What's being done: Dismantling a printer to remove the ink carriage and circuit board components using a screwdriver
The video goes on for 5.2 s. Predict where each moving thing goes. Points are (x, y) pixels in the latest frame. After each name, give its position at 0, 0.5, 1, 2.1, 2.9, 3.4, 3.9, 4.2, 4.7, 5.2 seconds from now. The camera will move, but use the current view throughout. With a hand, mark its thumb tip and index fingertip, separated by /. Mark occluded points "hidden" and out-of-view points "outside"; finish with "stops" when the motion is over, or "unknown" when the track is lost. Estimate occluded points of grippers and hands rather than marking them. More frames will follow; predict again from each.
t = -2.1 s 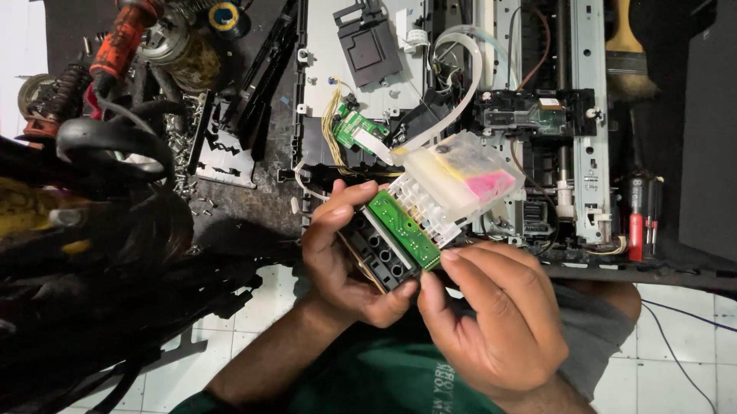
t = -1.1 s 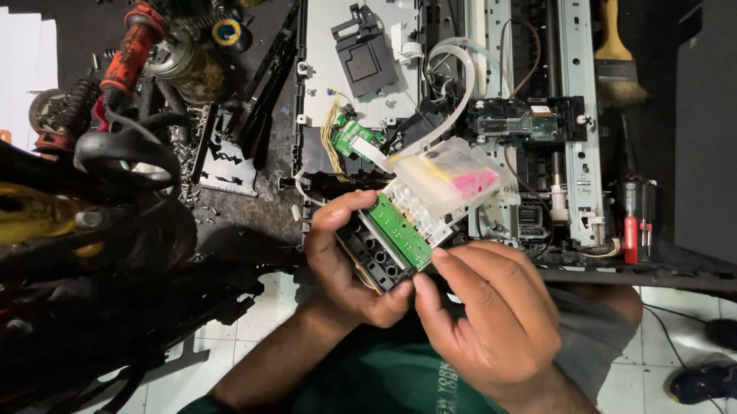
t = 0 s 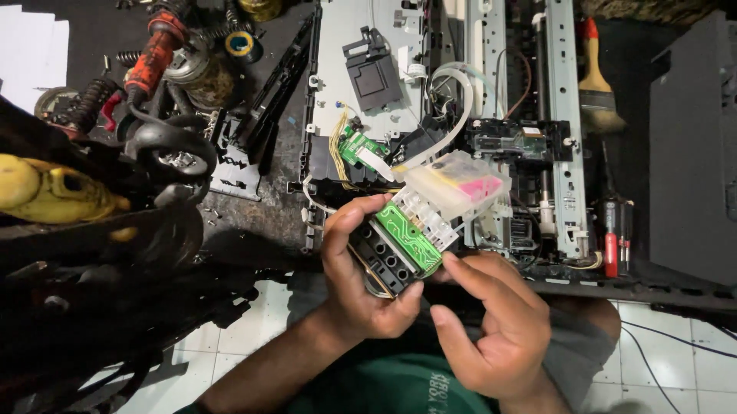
ink carriage assembly with green circuit board and translucent dampers: (415, 231) (411, 221) (404, 219) (412, 223) (427, 230) (422, 230) (422, 226) (421, 228) (404, 242) (403, 242)
small silver screw: (322, 105) (322, 105) (322, 105) (322, 105) hidden hidden hidden (402, 158) hidden hidden
left hand: (412, 284)/(358, 212) (425, 279)/(351, 194) (415, 271)/(345, 202) (422, 271)/(354, 202) (433, 279)/(374, 205) (429, 277)/(369, 202) (426, 275)/(371, 204) (430, 277)/(373, 201) (432, 272)/(376, 199) (437, 273)/(377, 193)
right hand: (437, 302)/(447, 257) (443, 335)/(436, 256) (423, 319)/(436, 255) (436, 299)/(443, 260) (401, 83)/(396, 80) (322, 114)/(325, 111) (341, 92)/(344, 108) (422, 139)/(407, 168) (417, 225)/(436, 240) (456, 199)/(429, 239)

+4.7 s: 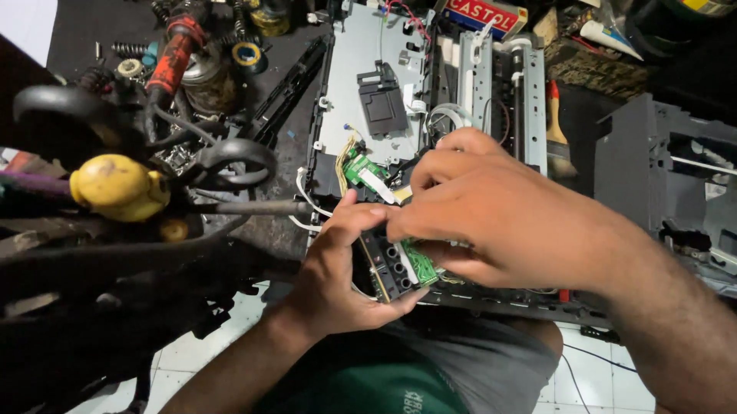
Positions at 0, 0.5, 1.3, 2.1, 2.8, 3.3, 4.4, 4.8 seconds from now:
ink carriage assembly with green circuit board and translucent dampers: (403, 260) (402, 259) (403, 253) (401, 253) (417, 240) (408, 239) (419, 241) (424, 243)
red and black multi-bit screwdriver: (617, 287) (617, 287) (617, 287) (617, 287) (617, 287) (601, 257) outside hidden
left hand: (424, 289)/(383, 219) (428, 290)/(386, 214) (426, 288)/(381, 217) (425, 289)/(383, 216) (421, 285)/(377, 217) (409, 278)/(368, 215) (420, 283)/(380, 216) (424, 287)/(405, 229)
right hand: (420, 245)/(439, 259) (456, 225)/(433, 258) (443, 226)/(450, 249) (455, 241)/(450, 260) (625, 249)/(649, 227) (541, 285)/(584, 255) outside outside/(732, 180)

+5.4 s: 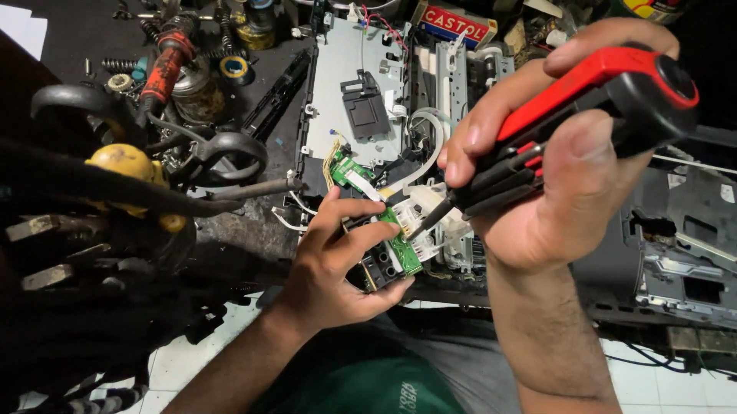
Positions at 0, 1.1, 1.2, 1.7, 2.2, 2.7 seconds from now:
red and black multi-bit screwdriver: (558, 138) (570, 140) (574, 144) (583, 156) (579, 176) (570, 181)
right hand: (593, 123)/(566, 66) (619, 132)/(589, 74) (628, 137)/(595, 81) (643, 165)/(613, 99) (652, 184)/(621, 109) (639, 202)/(584, 113)

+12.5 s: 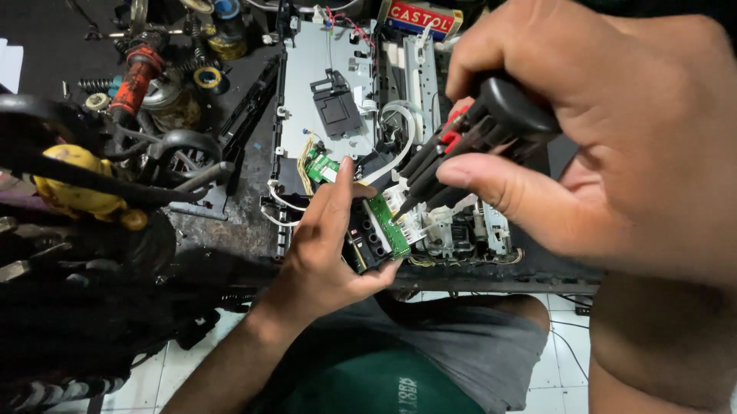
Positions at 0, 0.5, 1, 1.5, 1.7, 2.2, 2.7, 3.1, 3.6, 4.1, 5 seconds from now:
ink carriage assembly with green circuit board and translucent dampers: (389, 224) (392, 224) (397, 216) (391, 222) (383, 221) (389, 205) (381, 203) (370, 237) (344, 223) (351, 189) (328, 163)
red and black multi-bit screwdriver: hidden hidden (727, 185) (563, 232) (540, 229) (529, 234) stops
small silver screw: hidden hidden hidden (391, 224) hidden hidden hidden hidden hidden (352, 183) hidden
left hand: (401, 254)/(343, 164) (402, 252)/(342, 165) (400, 255)/(355, 163) (390, 266)/(349, 172) (377, 259)/(340, 166) (396, 241)/(324, 140) (367, 245)/(378, 106) (337, 213)/(373, 171) (336, 269)/(302, 148) (344, 238)/(280, 119) (306, 177)/(286, 144)

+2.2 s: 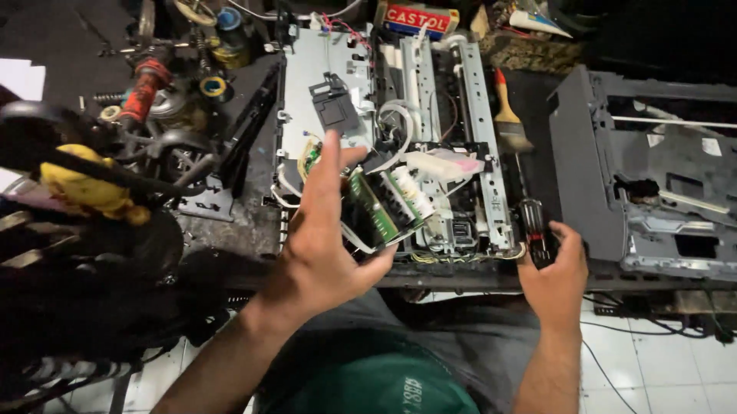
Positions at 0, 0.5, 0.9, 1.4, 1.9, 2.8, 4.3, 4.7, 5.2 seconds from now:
ink carriage assembly with green circuit board and translucent dampers: (389, 200) (382, 199) (370, 230) (346, 219) (353, 187) (331, 164) (343, 166) (333, 171) (327, 174)
left hand: (399, 237)/(323, 138) (370, 241)/(375, 105) (339, 208)/(371, 166) (341, 265)/(303, 147) (348, 235)/(282, 121) (310, 177)/(291, 147) (298, 153)/(308, 128) (293, 169)/(274, 139) (297, 188)/(278, 151)
right hand: (521, 249)/(553, 226) (532, 257)/(558, 232) (459, 277)/(501, 246) (402, 252)/(442, 181) (413, 202)/(434, 145) (385, 201)/(409, 137) (409, 167)/(391, 145) (406, 175)/(383, 149) (394, 185)/(383, 154)

